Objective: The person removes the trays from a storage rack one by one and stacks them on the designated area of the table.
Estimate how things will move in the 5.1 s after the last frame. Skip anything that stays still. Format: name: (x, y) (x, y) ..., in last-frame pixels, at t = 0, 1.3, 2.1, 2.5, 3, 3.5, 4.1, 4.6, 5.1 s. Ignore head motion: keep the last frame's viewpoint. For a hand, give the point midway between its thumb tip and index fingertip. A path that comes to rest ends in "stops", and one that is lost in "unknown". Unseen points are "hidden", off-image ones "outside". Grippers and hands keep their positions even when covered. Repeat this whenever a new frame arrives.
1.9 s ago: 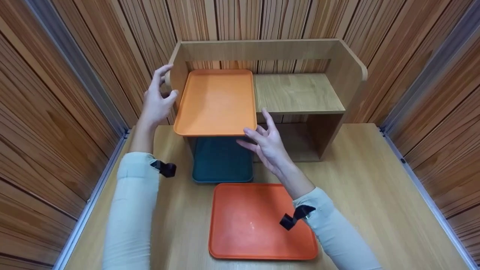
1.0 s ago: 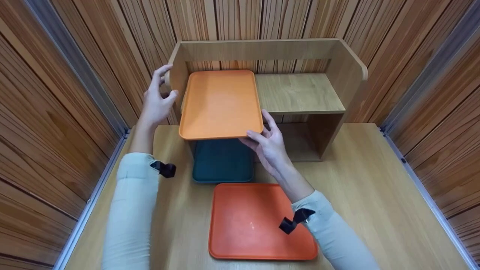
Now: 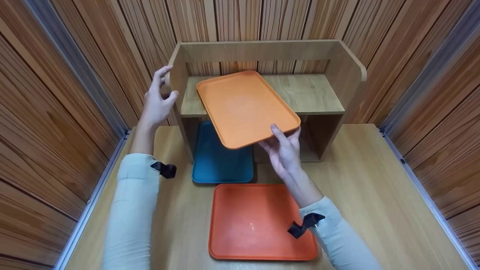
light orange tray: (245, 107) (263, 116) (272, 124) (274, 132) (275, 142) (275, 156) (276, 174) (277, 186) (277, 198)
right hand: (287, 120) (309, 131) (326, 131) (328, 132) (328, 137) (327, 145) (324, 157) (323, 167) (320, 176)

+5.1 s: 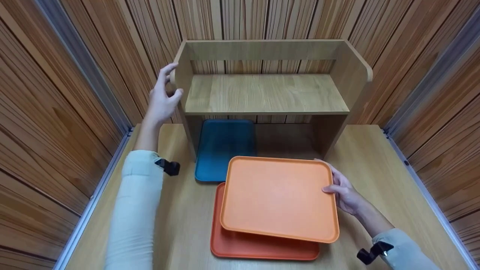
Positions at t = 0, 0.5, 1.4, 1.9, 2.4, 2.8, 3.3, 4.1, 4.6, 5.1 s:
light orange tray: (279, 197) (278, 207) (270, 216) (267, 217) stops
right hand: (323, 176) (320, 184) (309, 192) (307, 194) (306, 194) (304, 197) (303, 200) (310, 188) (309, 176) (292, 169)

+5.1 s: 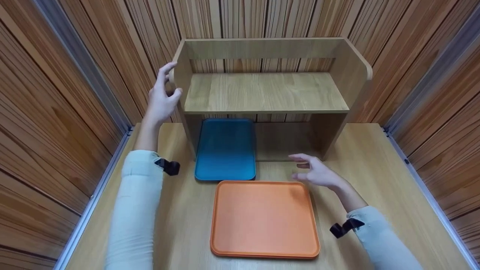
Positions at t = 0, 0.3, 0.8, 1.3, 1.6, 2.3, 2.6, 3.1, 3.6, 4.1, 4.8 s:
right hand: (292, 168) (283, 165) (266, 159) (262, 153) (262, 151) (257, 155) (255, 156) (254, 157) (256, 155) (255, 154) (256, 147)

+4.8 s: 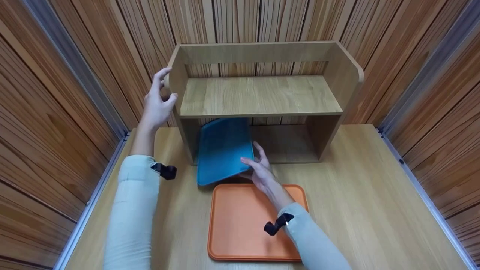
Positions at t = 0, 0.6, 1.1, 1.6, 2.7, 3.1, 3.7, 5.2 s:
blue tray: (225, 149) (229, 146) (232, 146) (233, 146) (236, 151) (242, 155) (253, 157) (267, 172)
right hand: (252, 150) (255, 150) (257, 148) (259, 149) (275, 155) (283, 158) (299, 159) (313, 162)

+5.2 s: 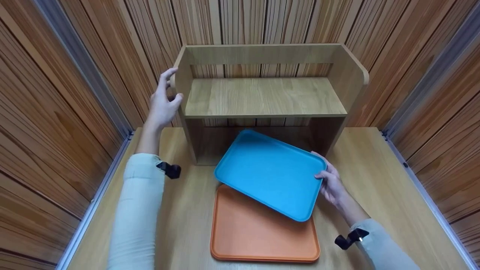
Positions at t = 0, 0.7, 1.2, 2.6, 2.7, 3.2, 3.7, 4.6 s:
blue tray: (271, 173) (272, 191) (274, 202) (269, 219) (269, 219) (269, 219) (267, 218) (265, 220)
right hand: (317, 163) (315, 171) (315, 179) (305, 190) (305, 190) (307, 189) (308, 189) (307, 193)

